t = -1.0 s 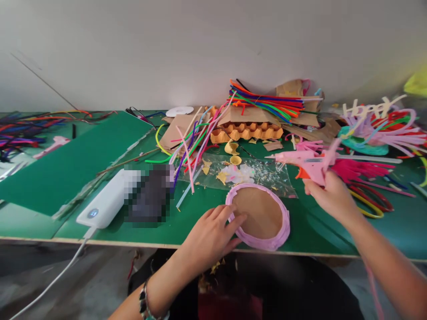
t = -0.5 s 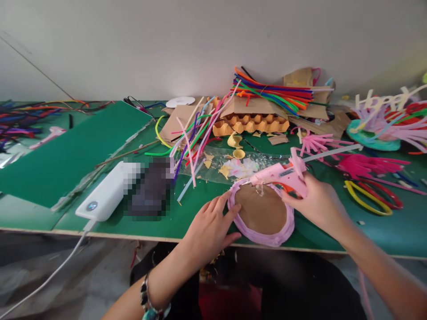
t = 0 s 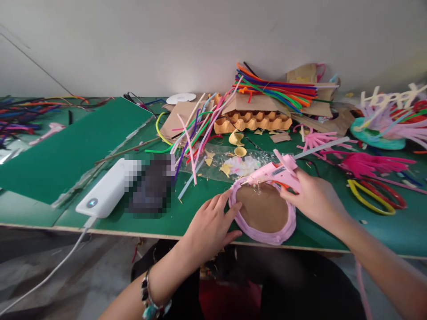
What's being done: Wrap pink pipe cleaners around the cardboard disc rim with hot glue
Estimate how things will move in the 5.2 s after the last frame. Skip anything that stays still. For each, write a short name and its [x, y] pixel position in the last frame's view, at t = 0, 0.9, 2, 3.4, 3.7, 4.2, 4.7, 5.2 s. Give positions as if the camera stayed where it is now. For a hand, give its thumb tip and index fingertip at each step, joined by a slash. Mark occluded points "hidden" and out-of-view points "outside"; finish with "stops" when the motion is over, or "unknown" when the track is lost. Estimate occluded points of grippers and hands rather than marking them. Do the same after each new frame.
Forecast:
pink hot glue gun: [275, 172] [276, 171] [282, 169] [289, 170] [290, 169] [293, 169] [296, 170] [300, 171]
right hand: [279, 188]/[283, 174] [279, 186]/[284, 174] [294, 181]/[291, 171] [300, 182]/[302, 170] [298, 182]/[303, 170] [305, 183]/[308, 173] [309, 184]/[313, 176] [311, 185]/[314, 175]

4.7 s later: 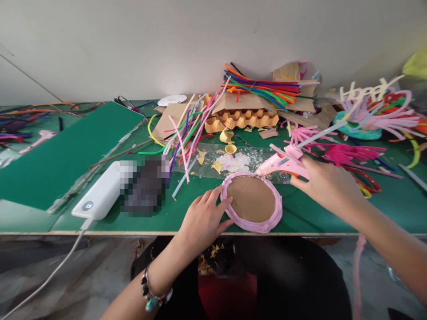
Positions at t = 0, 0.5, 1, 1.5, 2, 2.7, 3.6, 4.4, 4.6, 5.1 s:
pink hot glue gun: [282, 163] [285, 164] [290, 165] [295, 167] [299, 169] [301, 171] [309, 177] [270, 148] [272, 145] [273, 148]
left hand: [229, 219]/[230, 199] [229, 219]/[231, 199] [229, 219]/[230, 199] [229, 219]/[231, 199] [228, 219]/[230, 199] [229, 218]/[231, 199] [228, 219]/[229, 199] [232, 229]/[229, 211] [234, 232]/[231, 215] [238, 236]/[234, 213]
right hand: [292, 175]/[297, 168] [295, 176]/[297, 167] [302, 175]/[302, 167] [310, 177]/[311, 174] [315, 180]/[312, 173] [312, 186]/[318, 177] [325, 192]/[327, 185] [269, 161]/[273, 155] [269, 160]/[275, 151] [306, 140]/[297, 141]

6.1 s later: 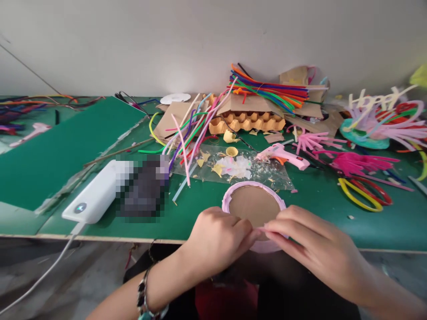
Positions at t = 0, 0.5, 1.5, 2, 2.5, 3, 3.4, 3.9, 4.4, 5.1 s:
light pink pipe cleaner: [266, 231] [281, 199] [267, 193] [270, 194] [272, 195] [274, 197] [275, 198] [277, 198] [278, 199] [279, 202]
left hand: [258, 228]/[239, 236] [219, 204]/[221, 202] [225, 207]/[224, 204] [222, 209]/[225, 206] [222, 209]/[225, 206] [224, 209]/[222, 205] [224, 209]/[223, 203] [225, 206]/[230, 198] [226, 204]/[228, 197] [226, 198]/[225, 198]
right hand: [274, 232]/[265, 236] [253, 188]/[253, 192] [235, 189]/[237, 192] [233, 190]/[240, 193] [233, 190]/[238, 194] [236, 190]/[235, 197] [235, 191]/[235, 197] [233, 190]/[233, 196] [232, 190]/[233, 197] [235, 190]/[235, 197]

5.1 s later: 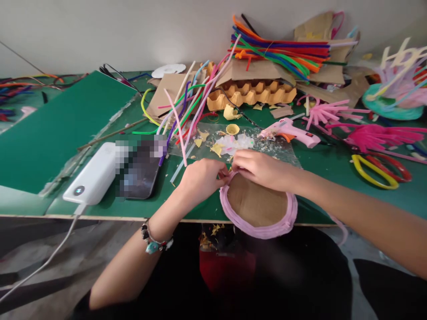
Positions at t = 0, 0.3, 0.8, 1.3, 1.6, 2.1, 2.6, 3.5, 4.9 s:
light pink pipe cleaner: [284, 180] [284, 181] [286, 183] [289, 183] [305, 193] [301, 189] [308, 194] [299, 185] [297, 185]
left hand: [226, 178]/[225, 178] [229, 174]/[226, 176] [232, 173]/[225, 176] [232, 175]/[224, 174] [231, 176]/[225, 176] [228, 177]/[226, 181] [229, 177]/[225, 182] [229, 178]/[225, 182] [236, 171]/[235, 171]
right hand: [236, 170]/[235, 177] [236, 171]/[237, 178] [236, 174]/[236, 180] [236, 173]/[235, 178] [247, 170]/[242, 173] [249, 169]/[246, 175] [255, 171]/[246, 173] [263, 170]/[252, 174] [261, 172]/[253, 175]

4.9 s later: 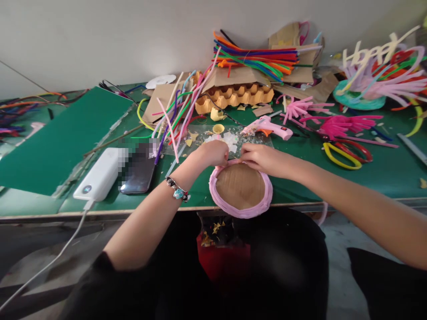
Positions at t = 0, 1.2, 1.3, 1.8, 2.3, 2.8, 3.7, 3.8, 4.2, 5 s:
cardboard disc with pink rim: [241, 187] [240, 187] [240, 187] [240, 187] [240, 187] [249, 186] [255, 184] stops
light pink pipe cleaner: [274, 172] [272, 171] [272, 171] [273, 171] [274, 172] [279, 173] [286, 174] stops
left hand: [222, 164]/[223, 165] [234, 159]/[236, 161] [233, 160]/[236, 161] [233, 161]/[236, 160] [235, 163]/[236, 159] [233, 169]/[230, 162] [232, 168]/[232, 168] [233, 167]/[232, 168] [237, 165]/[230, 168] [240, 163]/[230, 168]
right hand: [243, 163]/[238, 167] [248, 164]/[244, 169] [247, 164]/[244, 168] [246, 164]/[245, 168] [257, 166]/[251, 168] [253, 165]/[248, 169] [247, 160]/[243, 164] stops

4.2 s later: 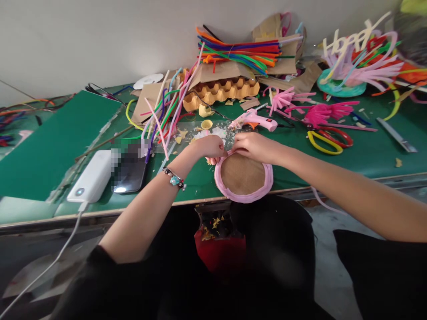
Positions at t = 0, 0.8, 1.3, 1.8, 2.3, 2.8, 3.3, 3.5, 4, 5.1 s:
light pink pipe cleaner: [272, 163] [273, 162] [273, 162] [265, 156] [265, 158] [263, 158] [262, 157] [263, 157] [264, 156] [217, 108]
left hand: [226, 158]/[220, 162] [228, 156]/[220, 162] [228, 158]/[221, 160] [227, 156]/[220, 161] [226, 157]/[221, 161] [233, 151]/[231, 153] [235, 152]/[231, 151] [236, 154]/[231, 152] [234, 155]/[231, 154] [229, 154]/[231, 156]
right hand: [234, 152]/[230, 156] [235, 151]/[231, 155] [236, 151]/[231, 155] [244, 151]/[240, 154] [244, 153]/[239, 155] [245, 154]/[239, 157] [245, 155]/[240, 157] [247, 155]/[240, 158] [252, 152]/[247, 154] [214, 127]/[217, 134]

